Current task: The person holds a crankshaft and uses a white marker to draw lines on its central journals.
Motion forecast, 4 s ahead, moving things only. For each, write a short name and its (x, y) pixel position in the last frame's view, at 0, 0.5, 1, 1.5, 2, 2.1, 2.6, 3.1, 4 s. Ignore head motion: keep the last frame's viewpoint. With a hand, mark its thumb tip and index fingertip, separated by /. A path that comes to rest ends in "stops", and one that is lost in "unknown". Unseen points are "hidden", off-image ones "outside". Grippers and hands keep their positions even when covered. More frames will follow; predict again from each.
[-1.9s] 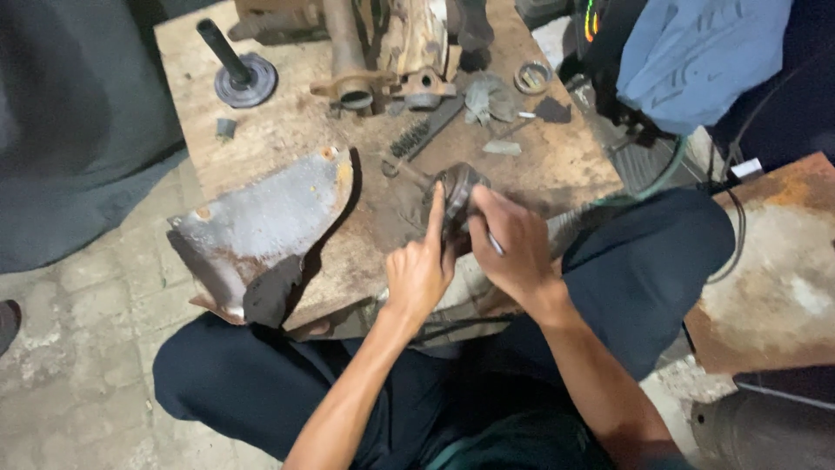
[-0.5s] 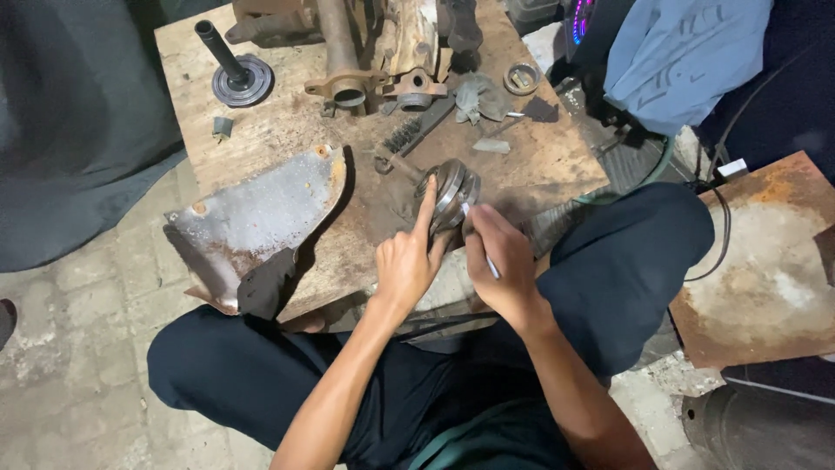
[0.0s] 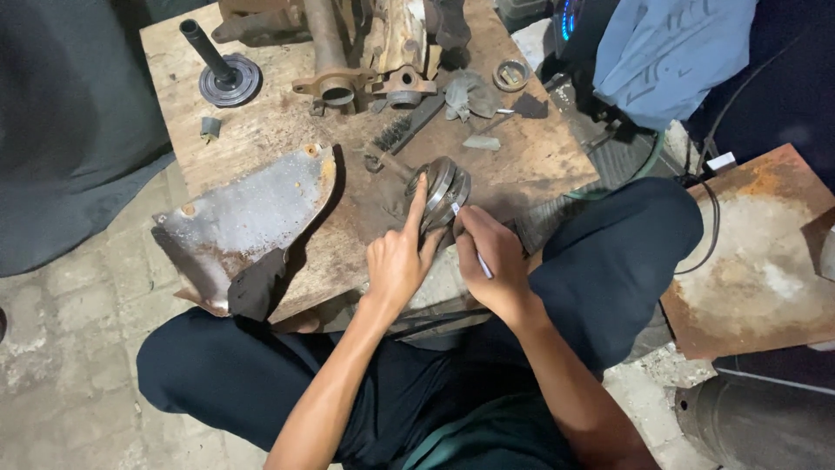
thin white marker: (472, 240) (477, 233) (473, 253) (500, 212) (472, 231) (477, 246) (479, 233) (475, 249) (470, 241)
right hand: (464, 226)/(454, 242) (469, 222)/(460, 236) (467, 238)/(459, 256) (495, 201)/(486, 221) (461, 211)/(454, 228) (471, 225)/(465, 246) (479, 214)/(469, 239) (470, 234)/(462, 253) (462, 220)/(453, 228)

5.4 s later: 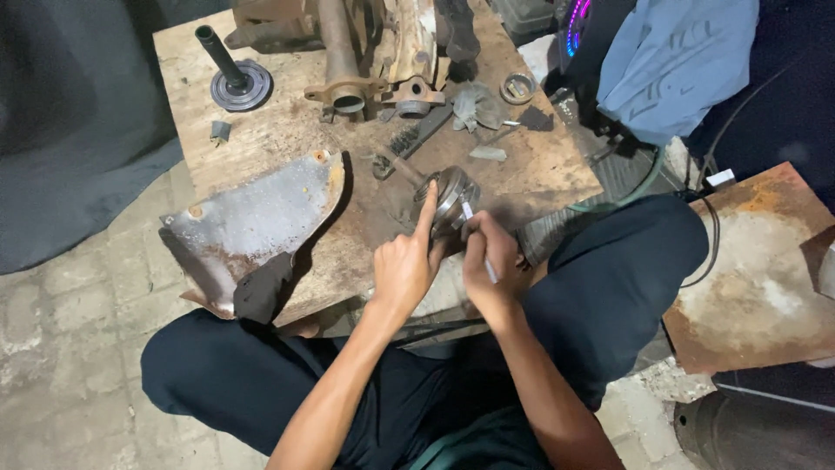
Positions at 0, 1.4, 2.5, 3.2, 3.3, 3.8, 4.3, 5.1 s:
thin white marker: (480, 242) (484, 234) (449, 275) (498, 234) (512, 217) (511, 215) (502, 193) (506, 170)
right hand: (480, 232)/(468, 243) (479, 221)/(470, 233) (447, 259)/(431, 270) (496, 221)/(483, 238) (507, 202)/(495, 217) (493, 198)/(482, 211) (487, 182)/(477, 191) (487, 171)/(480, 182)

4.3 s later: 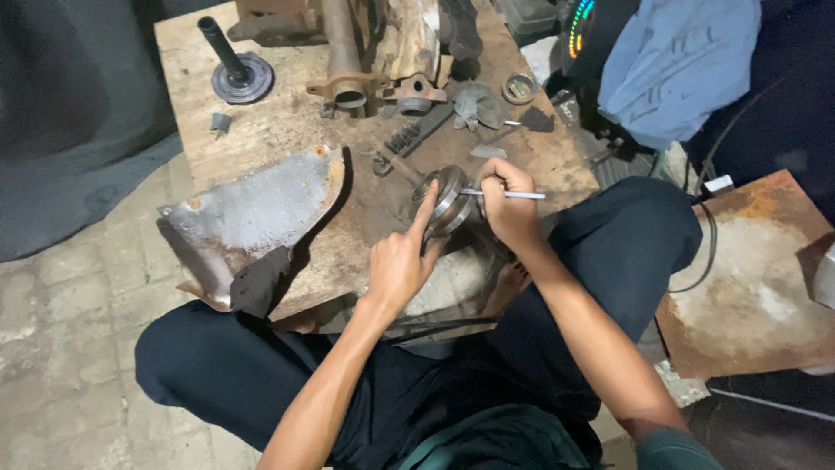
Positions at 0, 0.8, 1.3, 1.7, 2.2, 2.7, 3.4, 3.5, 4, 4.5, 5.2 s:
thin white marker: (502, 193) (507, 170) (492, 192) (504, 172) (500, 174) (497, 178) (507, 169) (502, 175) (493, 193) (500, 180) (506, 182)
right hand: (488, 182)/(478, 190) (488, 170)/(481, 181) (466, 184)/(464, 189) (487, 171)/(479, 187) (478, 178)/(475, 186) (480, 175)/(476, 192) (493, 165)/(475, 184) (491, 174)/(473, 194) (471, 191)/(462, 206) (485, 183)/(477, 195) (490, 180)/(478, 188)

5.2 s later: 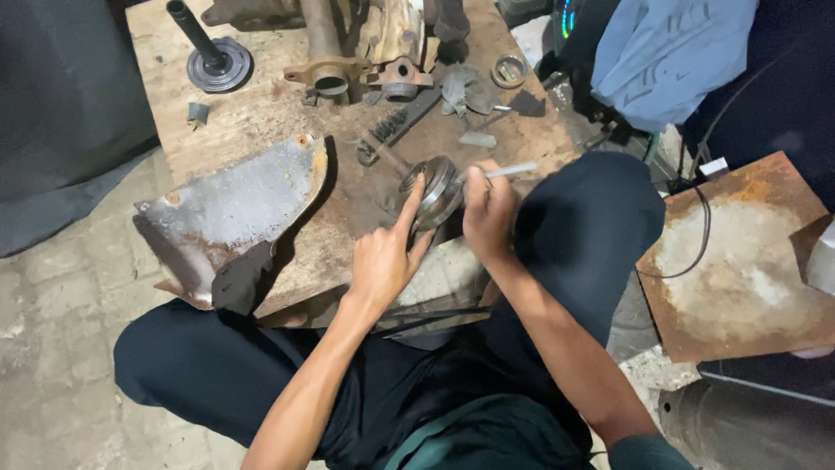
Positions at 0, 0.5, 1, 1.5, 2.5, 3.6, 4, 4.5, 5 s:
thin white marker: (496, 172) (495, 172) (500, 186) (506, 204) (497, 169) (499, 168) (491, 166) (501, 163) (495, 166)
right hand: (479, 170)/(468, 179) (479, 176)/(469, 185) (475, 176)/(466, 199) (486, 204)/(491, 197) (479, 165)/(484, 163) (481, 164)/(482, 168) (476, 164)/(477, 165) (483, 162)/(484, 164) (476, 164)/(481, 163)

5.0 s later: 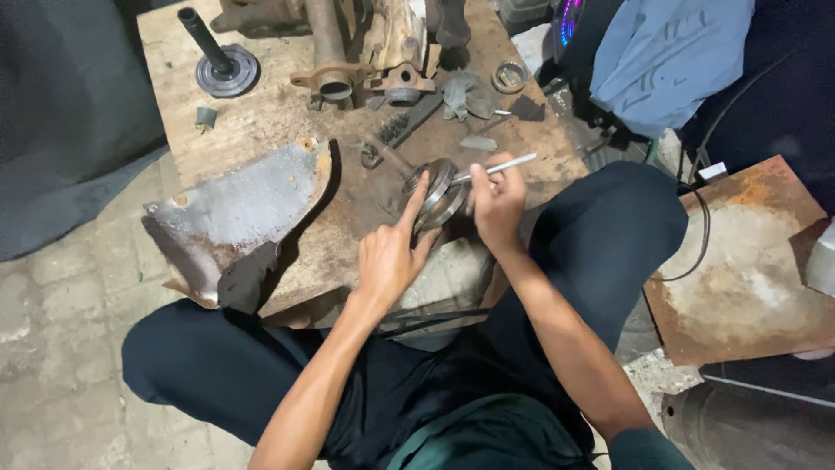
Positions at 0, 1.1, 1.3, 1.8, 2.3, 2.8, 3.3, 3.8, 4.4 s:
thin white marker: (494, 168) (496, 177) (495, 182) (483, 171) (490, 161) (504, 207) (493, 208) (470, 228) (472, 255)
right hand: (477, 167)/(481, 166) (490, 173)/(482, 174) (479, 176)/(476, 177) (471, 168)/(470, 171) (475, 164)/(482, 152) (481, 201)/(483, 201) (483, 192)/(472, 199) (465, 209)/(461, 219) (463, 227)/(456, 229)

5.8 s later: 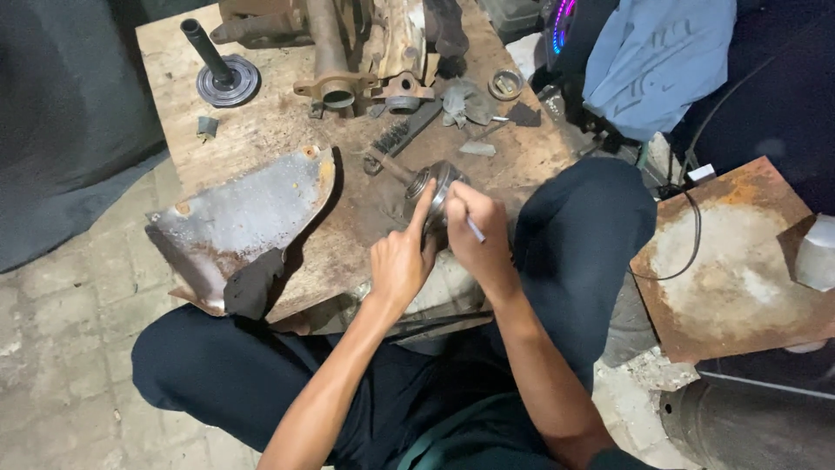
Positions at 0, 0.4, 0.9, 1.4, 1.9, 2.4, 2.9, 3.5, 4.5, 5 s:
thin white marker: (471, 225) (456, 214) (468, 259) (501, 241) (466, 216) (467, 231) (468, 242) (486, 242) (473, 235) (479, 238)
right hand: (455, 202)/(459, 220) (444, 195)/(446, 213) (454, 231)/(451, 250) (491, 224)/(475, 226) (468, 204)/(457, 209) (458, 205)/(456, 213) (463, 229)/(456, 229) (482, 230)/(466, 237) (463, 214)/(453, 225) (472, 223)/(461, 239)

